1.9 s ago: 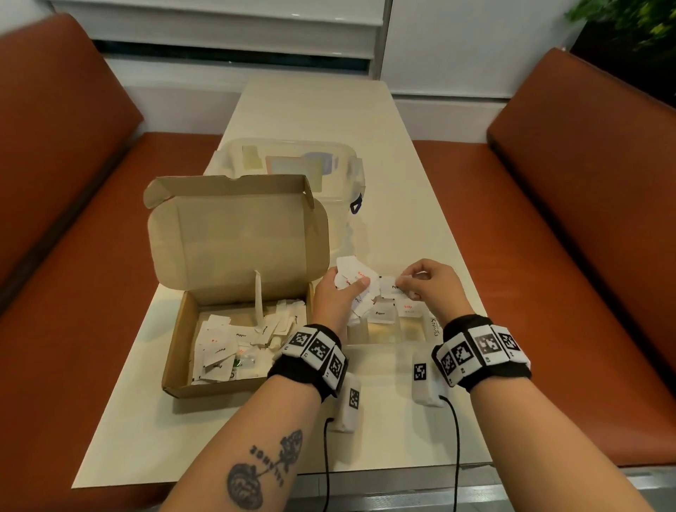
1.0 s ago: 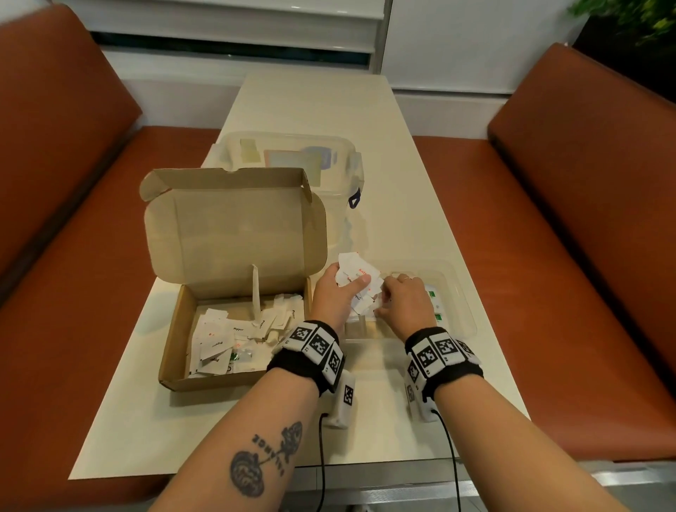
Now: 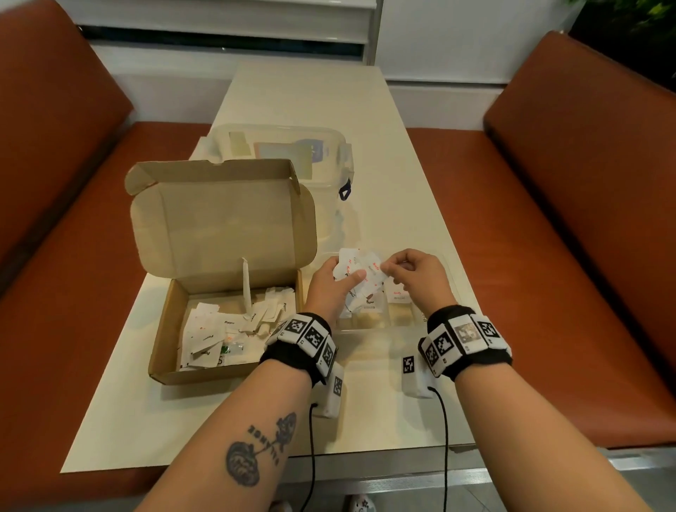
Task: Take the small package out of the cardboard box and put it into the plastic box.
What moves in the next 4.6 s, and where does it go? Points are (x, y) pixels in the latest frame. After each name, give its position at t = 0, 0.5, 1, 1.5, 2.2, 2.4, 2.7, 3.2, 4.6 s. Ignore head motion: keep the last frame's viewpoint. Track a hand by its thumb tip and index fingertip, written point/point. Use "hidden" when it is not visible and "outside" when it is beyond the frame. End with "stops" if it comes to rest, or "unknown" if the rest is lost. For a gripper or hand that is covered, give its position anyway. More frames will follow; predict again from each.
white sachet with red print: (375, 270) (395, 285) (392, 284) (392, 284) hidden hidden hidden hidden hidden
white sachet with red print: hidden hidden hidden hidden (367, 276) (373, 276) (373, 277) (394, 284) hidden
left hand: (361, 269)/(354, 255) (358, 267)/(352, 255) (358, 267)/(351, 255) (359, 268)/(353, 256) (363, 275)/(356, 263) (365, 280)/(358, 263) (368, 279)/(359, 263) (365, 276)/(357, 262) (372, 273)/(366, 265)
right hand: (383, 264)/(387, 267) (408, 283)/(402, 285) (405, 289)/(400, 285) (398, 289)/(401, 279) (377, 274)/(375, 272) (380, 271)/(381, 272) (377, 272)/(383, 271) (400, 292)/(399, 292) (382, 267)/(380, 263)

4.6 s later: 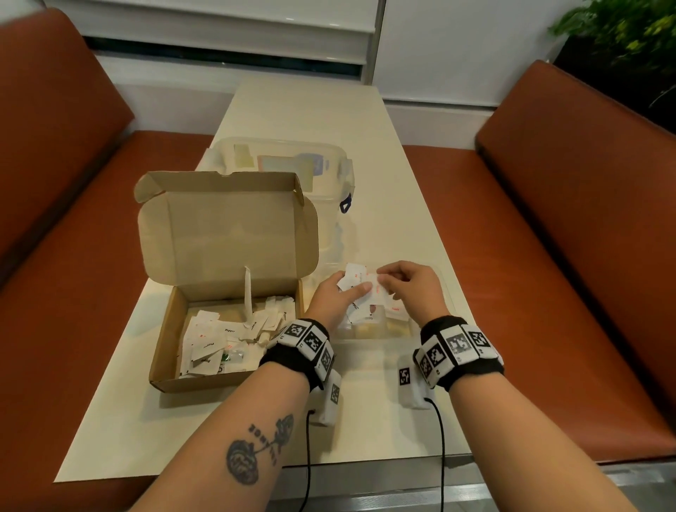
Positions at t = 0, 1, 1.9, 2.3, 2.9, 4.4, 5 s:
bunch of white paper packets: (359, 289) (360, 283) (341, 284) (343, 285) (358, 301) (348, 294) (354, 300)
white sachet with red print: (377, 289) (387, 290) (389, 295) (389, 297) (394, 306) hidden hidden
small white sachet: hidden hidden hidden hidden (371, 277) (392, 299) hidden
left hand: (372, 284)/(366, 276) (375, 280)/(367, 269) (355, 281)/(347, 276) (358, 283)/(352, 275) (377, 297)/(372, 288) (352, 270)/(352, 274) (353, 268)/(347, 270)
right hand: (381, 278)/(379, 274) (393, 283)/(386, 282) (400, 302)/(394, 299) (398, 300)/(397, 296) (379, 265)/(379, 272) (396, 307)/(397, 302) (350, 289)/(355, 283)

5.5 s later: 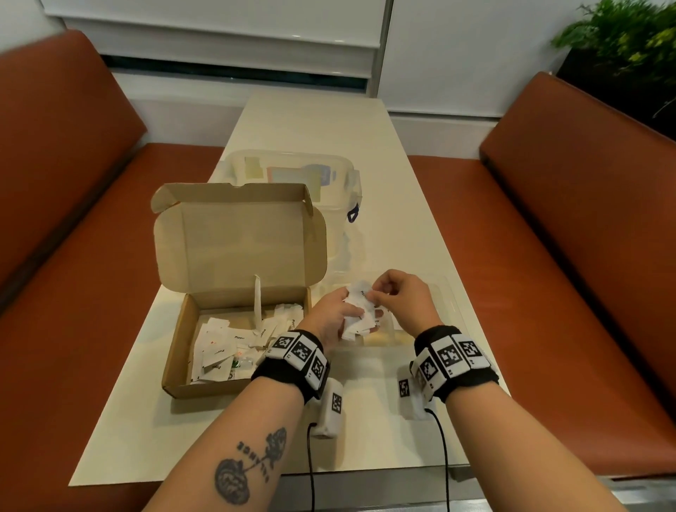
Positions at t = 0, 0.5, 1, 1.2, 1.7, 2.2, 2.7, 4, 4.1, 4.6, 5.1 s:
bunch of white paper packets: (358, 312) (340, 301) (340, 302) (341, 301) (347, 304) (349, 302) (343, 304) (355, 310) (355, 310) (348, 298) (341, 294)
white sachet with black print: (363, 293) (372, 312) (368, 311) (369, 312) hidden hidden hidden hidden hidden hidden hidden
white sachet with black print: hidden hidden hidden hidden (357, 304) (359, 297) (377, 312) hidden hidden (374, 318) hidden
white sachet with black print: hidden hidden hidden hidden hidden hidden hidden hidden hidden (372, 287) (376, 304)
left hand: (363, 318)/(371, 296) (341, 303)/(344, 277) (340, 305)/(345, 279) (340, 306)/(346, 280) (354, 300)/(353, 281) (359, 309)/(357, 283) (351, 308)/(351, 282) (366, 302)/(361, 286) (363, 295)/(360, 284) (357, 274)/(357, 285) (349, 277)/(351, 279)
right hand: (369, 296)/(374, 294) (380, 309)/(377, 307) (378, 307)/(377, 305) (382, 310)/(380, 308) (362, 298)/(364, 300) (364, 303)/(368, 297) (387, 307)/(382, 308) (365, 299)/(364, 297) (366, 299)/(367, 300) (386, 284)/(386, 284) (384, 300)/(384, 302)

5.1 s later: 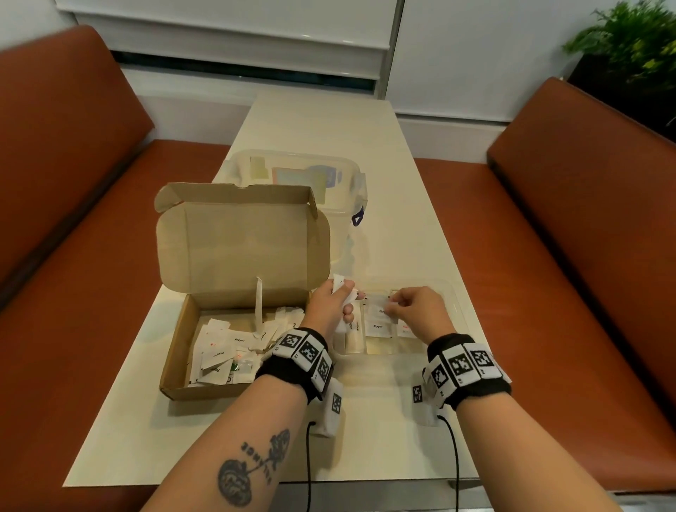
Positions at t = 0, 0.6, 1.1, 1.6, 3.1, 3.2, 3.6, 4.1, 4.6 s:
bunch of white paper packets: (343, 299) (344, 300) (349, 305) (356, 310) hidden hidden hidden hidden hidden
white sachet with black print: (379, 310) (373, 316) (377, 327) hidden hidden hidden hidden hidden hidden
narrow white stick packet: hidden hidden hidden (365, 331) (348, 323) (349, 324) (344, 310) (348, 318) (340, 328)
left hand: (352, 282)/(354, 284) (347, 285)/(354, 287) (350, 291)/(361, 287) (365, 298)/(365, 294) (345, 300)/(343, 295) (344, 298)/(340, 294) (341, 288)/(336, 287) (304, 314)/(303, 310) (306, 314)/(304, 311)
right hand: (387, 306)/(387, 309) (384, 322)/(383, 316) (364, 291)/(369, 298) (373, 297)/(370, 293) (382, 323)/(382, 322) (374, 318)/(379, 318) (347, 314)/(352, 308) (346, 325)/(344, 318) (340, 338)/(339, 307)

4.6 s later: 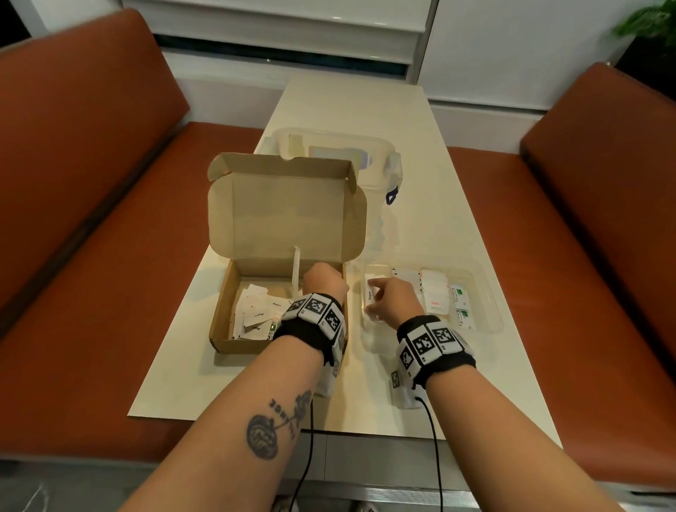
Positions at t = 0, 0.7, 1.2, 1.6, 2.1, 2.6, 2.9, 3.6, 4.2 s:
narrow white stick packet: (372, 299) (370, 291) (369, 285) stops
long white stick packet: (296, 271) (296, 269) (296, 268) (279, 259) (275, 259) (270, 267) (270, 271) (262, 261) hidden
handful of white sachets and sticks: hidden hidden hidden hidden hidden hidden (297, 265) (279, 257) (274, 256)
left hand: (340, 283)/(337, 281) (329, 267)/(323, 273) (263, 264)/(265, 266) (277, 248)/(272, 256) (278, 249)/(284, 253) (275, 258)/(279, 263) (275, 261)/(283, 261) (273, 254)/(278, 246) (274, 262)/(277, 248)
right hand: (371, 308)/(370, 280) (337, 292)/(330, 289) (292, 282)/(312, 276) (277, 267)/(277, 269) (312, 305)/(293, 274) (306, 297)/(308, 294) (297, 279)/(299, 268) (285, 269)/(288, 260) (306, 285)/(302, 277)

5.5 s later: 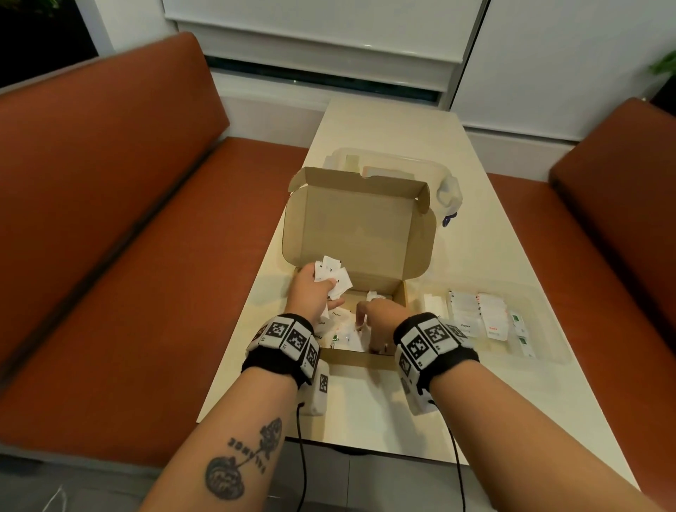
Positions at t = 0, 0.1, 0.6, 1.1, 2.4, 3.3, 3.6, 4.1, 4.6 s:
handful of white sachets and sticks: (334, 277) (336, 278) (341, 279) (354, 278) (448, 293) (438, 294) (439, 295) (421, 282) (418, 282)
white stick packet: hidden hidden (359, 326) (364, 272) (457, 294) (460, 322) (459, 327) (429, 322) (427, 325)
left hand: (330, 282)/(328, 266) (333, 282)/(332, 267) (336, 283)/(338, 270) (341, 269)/(349, 266) (453, 301)/(447, 278) (434, 295)/(432, 272) (435, 295)/(431, 274) (419, 283)/(417, 265) (416, 283)/(413, 265)
right hand: (375, 348)/(360, 325) (371, 353)/(357, 331) (359, 332)/(358, 318) (361, 276)/(371, 267) (461, 294)/(465, 299) (463, 311)/(461, 305) (454, 315)/(459, 308) (450, 312)/(440, 311) (440, 315)/(437, 299)

